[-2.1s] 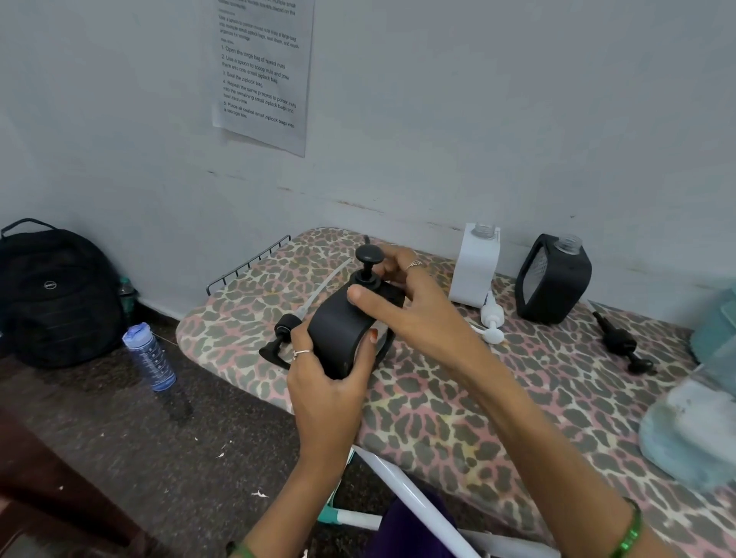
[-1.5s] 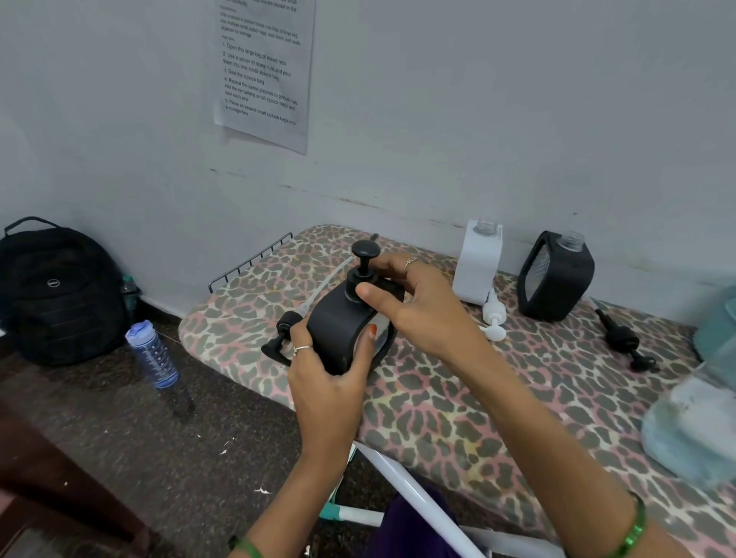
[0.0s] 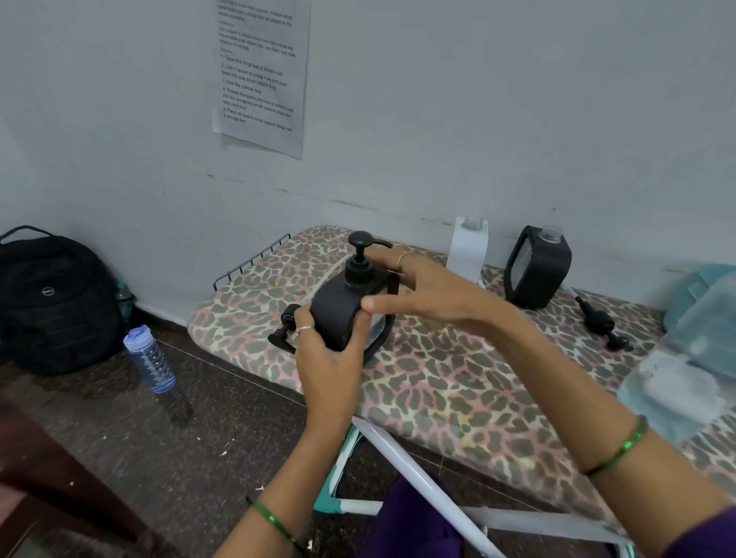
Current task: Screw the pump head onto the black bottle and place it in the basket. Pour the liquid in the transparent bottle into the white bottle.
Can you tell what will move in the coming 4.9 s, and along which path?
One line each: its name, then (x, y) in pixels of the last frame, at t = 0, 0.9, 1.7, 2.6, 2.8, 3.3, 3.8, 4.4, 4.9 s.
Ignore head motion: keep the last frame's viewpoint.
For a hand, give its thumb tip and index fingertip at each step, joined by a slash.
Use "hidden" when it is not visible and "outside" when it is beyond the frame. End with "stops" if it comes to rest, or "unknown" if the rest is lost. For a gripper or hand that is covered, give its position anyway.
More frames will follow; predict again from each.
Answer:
black square dispenser bottle: (351, 308) (721, 105) outside outside outside stops
black pump head: (359, 258) outside outside outside outside stops
large transparent bottle: (688, 368) (688, 368) (688, 368) (688, 368) (688, 368) (699, 359) (623, 349) (620, 348) (617, 347)
left hand: (366, 307)/(335, 297) (521, 385)/(479, 335) (574, 437)/(557, 370) (565, 433)/(552, 375) (571, 426)/(560, 372) (576, 428)/(559, 377) (576, 430)/(542, 376) (507, 239)/(469, 216) (495, 249)/(458, 245)
right hand: (359, 302)/(356, 255) (698, 109)/outside outside outside outside (674, 399)/outside (583, 385)/(655, 327) (578, 386)/(657, 327) (583, 384)/(646, 325)

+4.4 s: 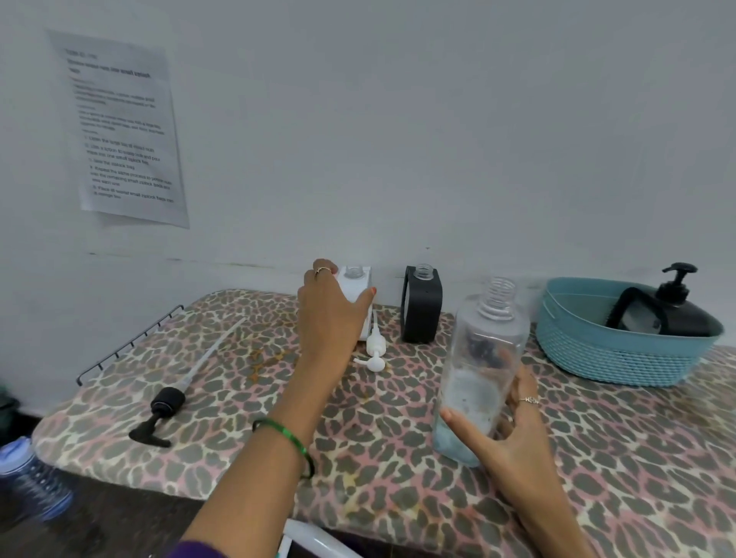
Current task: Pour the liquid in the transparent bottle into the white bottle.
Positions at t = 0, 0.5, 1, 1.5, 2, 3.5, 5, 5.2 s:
large transparent bottle: (481, 373) (480, 372) (481, 372) (477, 362) (476, 362) (486, 339) (478, 333) (478, 332)
white square dispenser bottle: (354, 293) (354, 293) (326, 286) (341, 369) (367, 399) stops
left hand: (373, 286)/(337, 269) (374, 294)/(343, 295) (338, 281)/(313, 281) (335, 376)/(318, 341) (364, 416)/(343, 370) (369, 422)/(342, 378) stops
right hand: (437, 422)/(496, 350) (441, 420)/(491, 349) (441, 419)/(494, 348) (435, 403)/(485, 339) (446, 408)/(498, 333) (511, 399)/(504, 292) (506, 386)/(493, 282) (505, 382)/(491, 281)

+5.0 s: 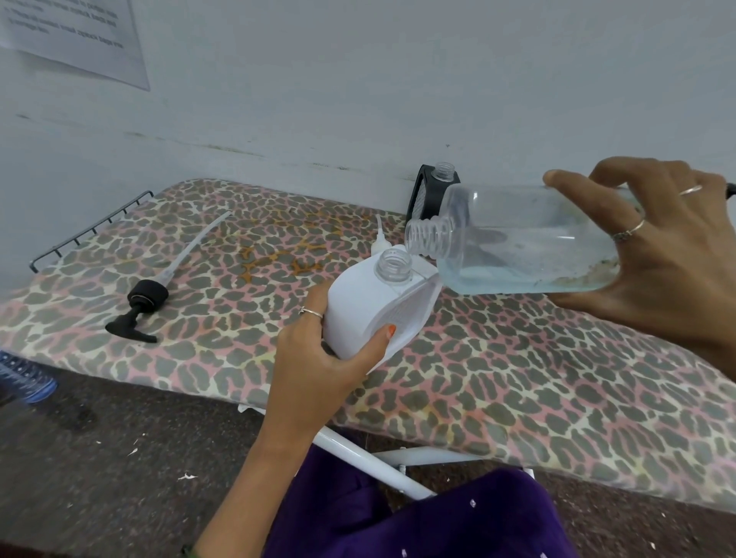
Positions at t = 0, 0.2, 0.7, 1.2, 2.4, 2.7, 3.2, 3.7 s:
large transparent bottle: (521, 239) (520, 238) (522, 237) (528, 231) (538, 222) (538, 221) stops
right hand: (538, 299)/(556, 177) (538, 295)/(554, 176) (539, 291)/(555, 172) (539, 284)/(563, 166) (543, 268)/(568, 156) (544, 265)/(569, 155) (545, 265)/(574, 150) (549, 260)/(573, 148)

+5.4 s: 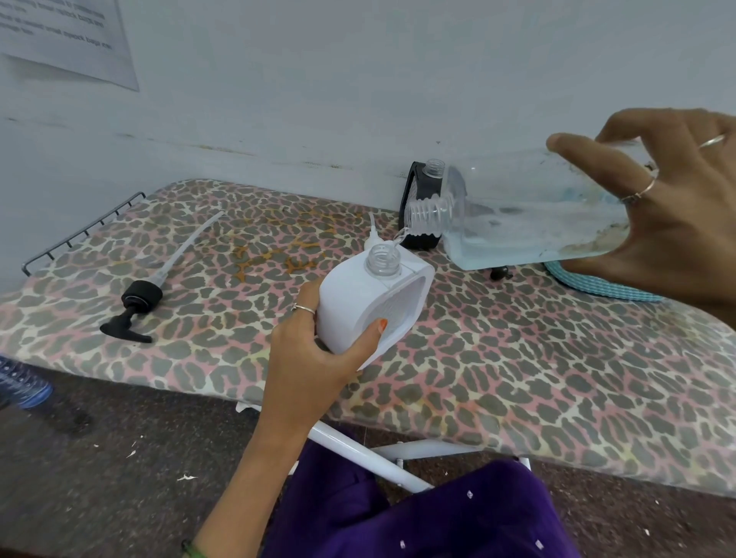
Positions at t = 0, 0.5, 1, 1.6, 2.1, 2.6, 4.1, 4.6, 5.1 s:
right hand: (475, 283)/(466, 192) (543, 234)/(556, 138) (542, 237)/(560, 137) (548, 235)/(562, 132) (553, 238)/(564, 132) (548, 233)/(560, 132) (549, 221)/(560, 129) (550, 228)/(562, 128) (539, 228)/(553, 137)

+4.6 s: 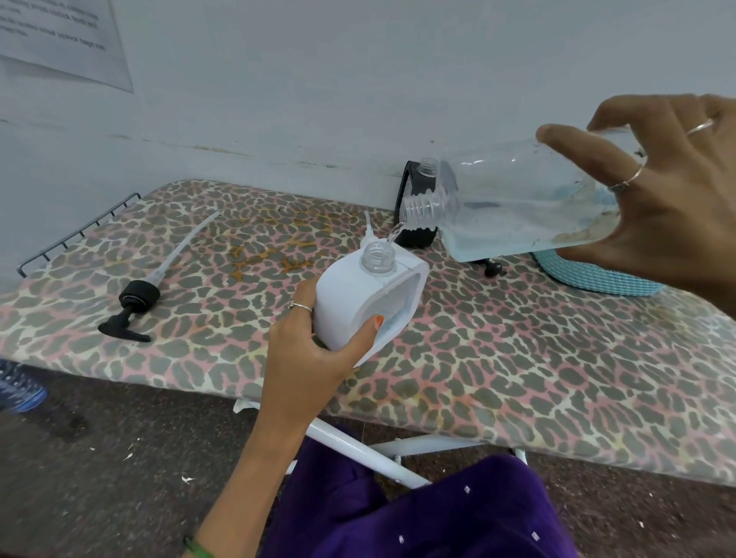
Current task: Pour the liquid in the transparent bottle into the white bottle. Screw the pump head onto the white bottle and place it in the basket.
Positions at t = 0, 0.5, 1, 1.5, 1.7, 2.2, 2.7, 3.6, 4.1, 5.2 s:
large transparent bottle: (519, 200) (514, 206) (510, 212) (475, 246) (487, 251) (557, 274) (561, 263) stops
white square dispenser bottle: (370, 299) (370, 299) (370, 298) (366, 299) (369, 298) (328, 282) (321, 278) (310, 284) stops
white pump head: (369, 235) (369, 235) (369, 235) (369, 235) (369, 235) (369, 235) (369, 235) (421, 87) (319, 189) (308, 226)
left hand: (377, 317)/(346, 279) (378, 318)/(348, 276) (378, 319)/(347, 278) (378, 320)/(348, 275) (378, 320)/(346, 268) (339, 291)/(302, 252) (338, 285)/(300, 251) (322, 299)/(289, 260) stops
right hand: (540, 224)/(551, 126) (530, 224)/(542, 135) (521, 241)/(539, 140) (478, 308)/(513, 200) (452, 319)/(520, 226) (505, 305)/(576, 255) (419, 261)/(386, 219) (413, 69)/(396, 85) (293, 206)/(296, 194) (313, 240)/(295, 204)

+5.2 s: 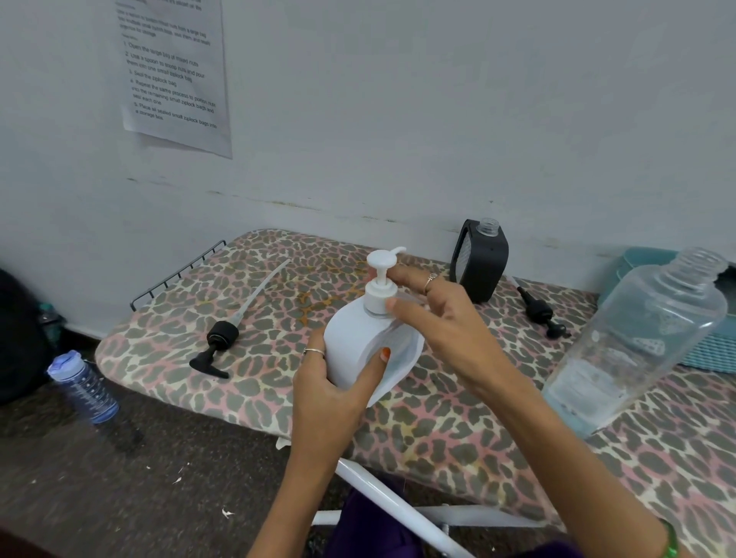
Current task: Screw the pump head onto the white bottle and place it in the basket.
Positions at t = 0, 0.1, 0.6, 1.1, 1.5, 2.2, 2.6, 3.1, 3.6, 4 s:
right hand: (383, 299)/(370, 268) (378, 304)/(370, 277) (388, 295)/(375, 257) (368, 295)/(383, 280) (370, 303)/(379, 282) (364, 307)/(371, 282) (384, 301)/(371, 279) (372, 305)/(365, 268) (369, 312)/(372, 276) (373, 346)/(373, 303)

